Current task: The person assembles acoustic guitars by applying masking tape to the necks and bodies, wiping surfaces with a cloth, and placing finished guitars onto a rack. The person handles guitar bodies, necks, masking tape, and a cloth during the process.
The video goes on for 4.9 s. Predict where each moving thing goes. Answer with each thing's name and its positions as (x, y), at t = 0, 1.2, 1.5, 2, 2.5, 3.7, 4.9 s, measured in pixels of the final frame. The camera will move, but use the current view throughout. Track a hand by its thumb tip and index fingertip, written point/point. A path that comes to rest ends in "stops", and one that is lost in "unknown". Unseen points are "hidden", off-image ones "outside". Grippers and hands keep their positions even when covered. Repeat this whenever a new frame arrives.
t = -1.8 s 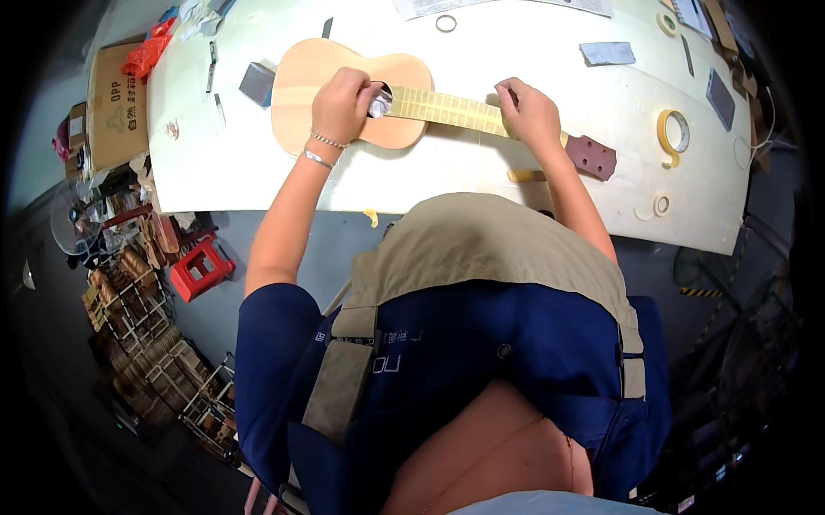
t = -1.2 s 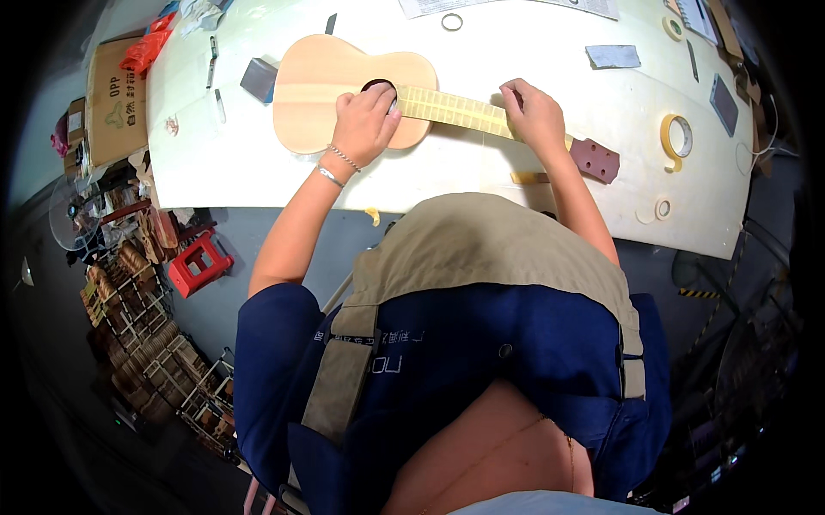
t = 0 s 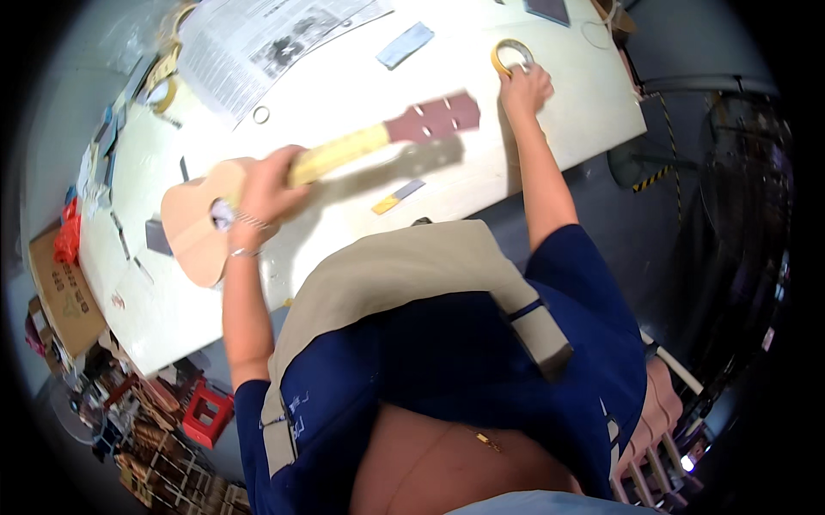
wooden ukulele with reddish-brown headstock: (258, 196) (304, 195) (299, 200) (302, 197) (320, 181) (351, 152) (352, 148)
narrow cream masking tape roll: (547, 90) (475, 195) (445, 204) (420, 213) (415, 220) (557, 127) (547, 128)
left hand: (299, 184)/(301, 151) (282, 257)/(252, 206) (293, 259)/(248, 203) (293, 257)/(251, 201) (352, 244)/(341, 235) (239, 224)/(245, 222) (325, 206)/(325, 184)
right hand: (499, 75)/(511, 68) (457, 210)/(452, 178) (405, 227)/(424, 169) (375, 235)/(392, 184) (361, 228)/(388, 186) (534, 123)/(564, 105) (518, 127)/(553, 108)

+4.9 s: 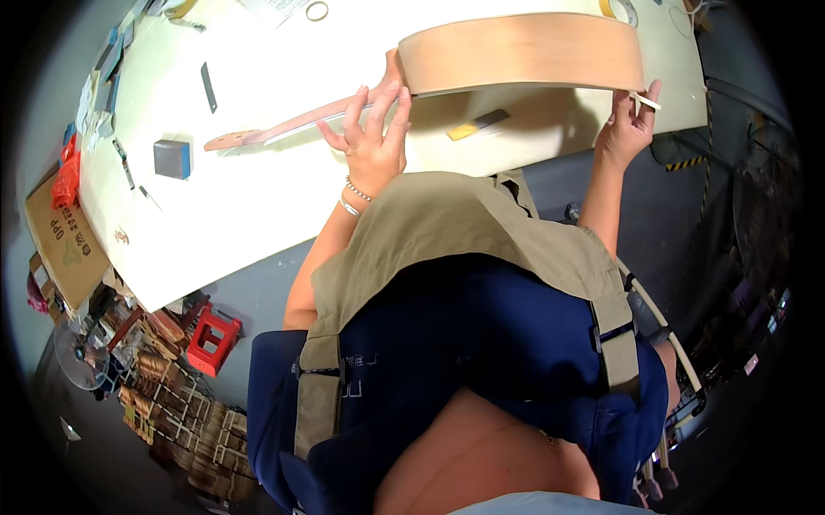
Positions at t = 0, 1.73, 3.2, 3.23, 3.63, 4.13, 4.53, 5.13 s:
wooden ukulele with reddish-brown headstock: (438, 62) hidden (101, 138) (105, 134) (101, 140) (57, 274) (97, 208) (74, 177)

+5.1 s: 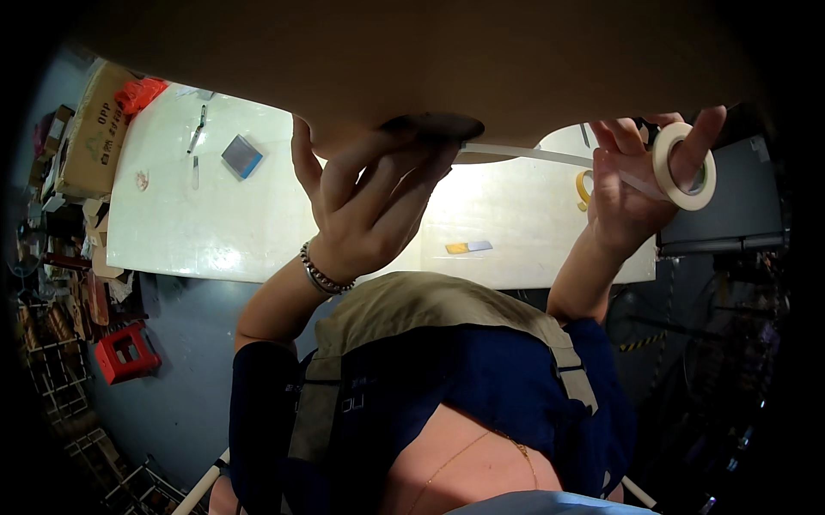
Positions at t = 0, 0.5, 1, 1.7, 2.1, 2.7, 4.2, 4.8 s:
wooden ukulele with reddish-brown headstock: (432, 77) (252, 101) (364, 197) (364, 194) (372, 190) (368, 191) (367, 200) (369, 202)
narrow cream masking tape roll: (685, 166) (387, 154) (452, 201) (470, 212) (242, 252) (479, 224) (551, 234) (549, 234)
left hand: (427, 166)/(446, 152) (288, 158)/(273, 143) (363, 234)/(353, 219) (363, 235)/(357, 221) (370, 235)/(362, 219) (368, 233)/(362, 219) (370, 240)/(386, 219) (410, 244)/(434, 219)
right hand: (596, 153)/(715, 116) (344, 192)/(376, 121) (434, 228)/(441, 179) (450, 215)/(473, 185) (252, 247)/(259, 237) (453, 231)/(495, 195) (533, 229)/(553, 218) (527, 229)/(550, 216)

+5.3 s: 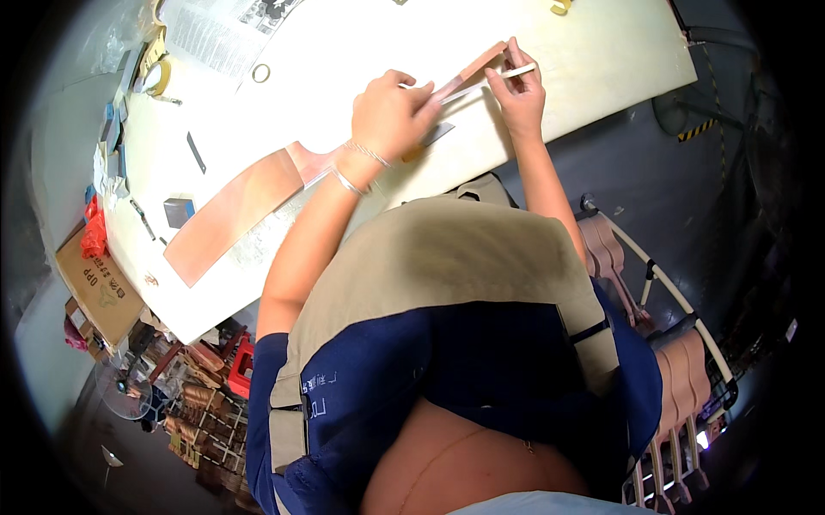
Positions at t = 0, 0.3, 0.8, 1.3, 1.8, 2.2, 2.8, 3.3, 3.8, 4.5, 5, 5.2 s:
wooden ukulele with reddish-brown headstock: (273, 180) (255, 190) (267, 185) (266, 209) (271, 201) (229, 217) (338, 475) (486, 486) (499, 463) hidden hidden hidden
wooden ukulele with dark headstock: hidden hidden hidden hidden hidden hidden (432, 475) (432, 475) (432, 475) (404, 484) (236, 364) (266, 250)
narrow cream masking tape roll: (518, 71) (523, 75) (577, 92) (568, 87) stops
left hand: (432, 109)/(431, 92) (436, 106)/(437, 101) (392, 149)/(379, 121) (413, 141)/(391, 125) (274, 211)/(257, 195) (276, 176)/(275, 144) (279, 513)/(274, 508) outside outside outside (205, 368)/(170, 374) (298, 198)/(293, 153)
right hand: (487, 71)/(509, 40) (482, 75)/(513, 45) (567, 109)/(581, 88) (421, 132)/(402, 86) (439, 117)/(414, 77) (412, 48)/(375, 38) (214, 188)/(160, 176) (262, 248)/(230, 253) (266, 244)/(241, 247) (307, 217)/(279, 220) (335, 316)/(314, 340) (375, 175)/(302, 157)

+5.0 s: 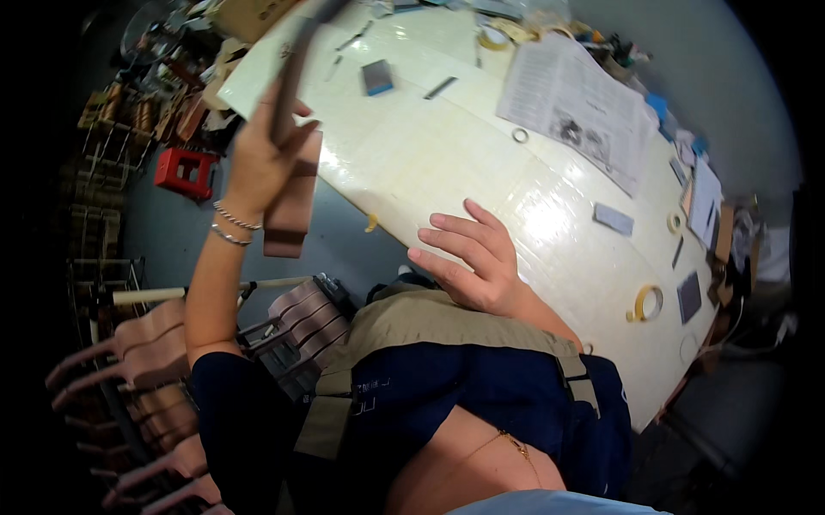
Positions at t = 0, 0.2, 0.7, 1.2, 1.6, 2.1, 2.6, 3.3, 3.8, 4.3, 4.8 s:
wooden ukulele with dark headstock: (291, 161) (396, 175) (442, 168) (439, 160) stops
wide yellow masking tape roll: (648, 303) (648, 303) (654, 307) (601, 247) (598, 301) (588, 284) (588, 284) (586, 283) (596, 277) (597, 277) (572, 259)
flat blade with yellow taped handle: (515, 278) (515, 278) (515, 278) (515, 278) (515, 278) (515, 278) (515, 278) (515, 278) (505, 266) (527, 243) (531, 239)
left hand: (309, 128)/(301, 83) (461, 199)/(506, 191) (495, 221)/(526, 205) (552, 249)/(555, 228) (433, 162)/(433, 163) (436, 157)/(419, 136) (428, 149)/(407, 132) (471, 224)/(479, 179) (501, 279)/(501, 274) (530, 249)/(535, 223) (527, 246)/(536, 224)
right hand: (433, 263)/(417, 251) (504, 255)/(522, 204) (639, 309)/(647, 314) (578, 248)/(600, 242) (616, 317)/(623, 298) (572, 271)/(611, 286) (571, 273)/(608, 288) (563, 269)/(602, 280) (574, 258)/(591, 251) (569, 258)/(583, 248) (527, 266)/(525, 250)

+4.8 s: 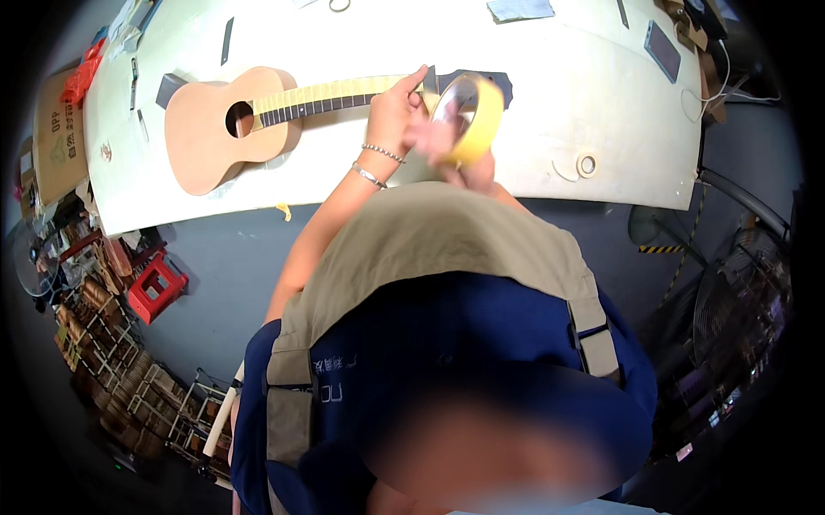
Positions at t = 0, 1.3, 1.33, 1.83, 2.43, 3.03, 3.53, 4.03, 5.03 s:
wooden ukulele with dark headstock: (267, 111) (267, 111) (267, 111) (267, 111) (267, 111) (267, 111) (267, 111) (267, 111) (307, 117)
wide yellow masking tape roll: (467, 118) (521, 89) (526, 89) (525, 90) (521, 92) (518, 92) (521, 93) (499, 136) (583, 69)
flat blade with yellow taped handle: (431, 90) (404, 128) (404, 128) (404, 128) (404, 128) (421, 110) (427, 97) (427, 92) (422, 136)
left hand: (430, 102)/(422, 72) (262, 118)/(255, 118) (264, 119)/(257, 118) (269, 119)/(258, 116) (300, 135)/(257, 107) (433, 145)/(430, 115) (434, 107)/(412, 72) (434, 109)/(422, 73) outside
right hand: (435, 139)/(420, 123) (484, 82)/(535, 48) (487, 81)/(541, 50) (491, 82)/(554, 59) (482, 79)/(553, 66) (481, 73)/(484, 71) (473, 80)/(507, 56) (444, 125)/(441, 101) (443, 77)/(440, 65)

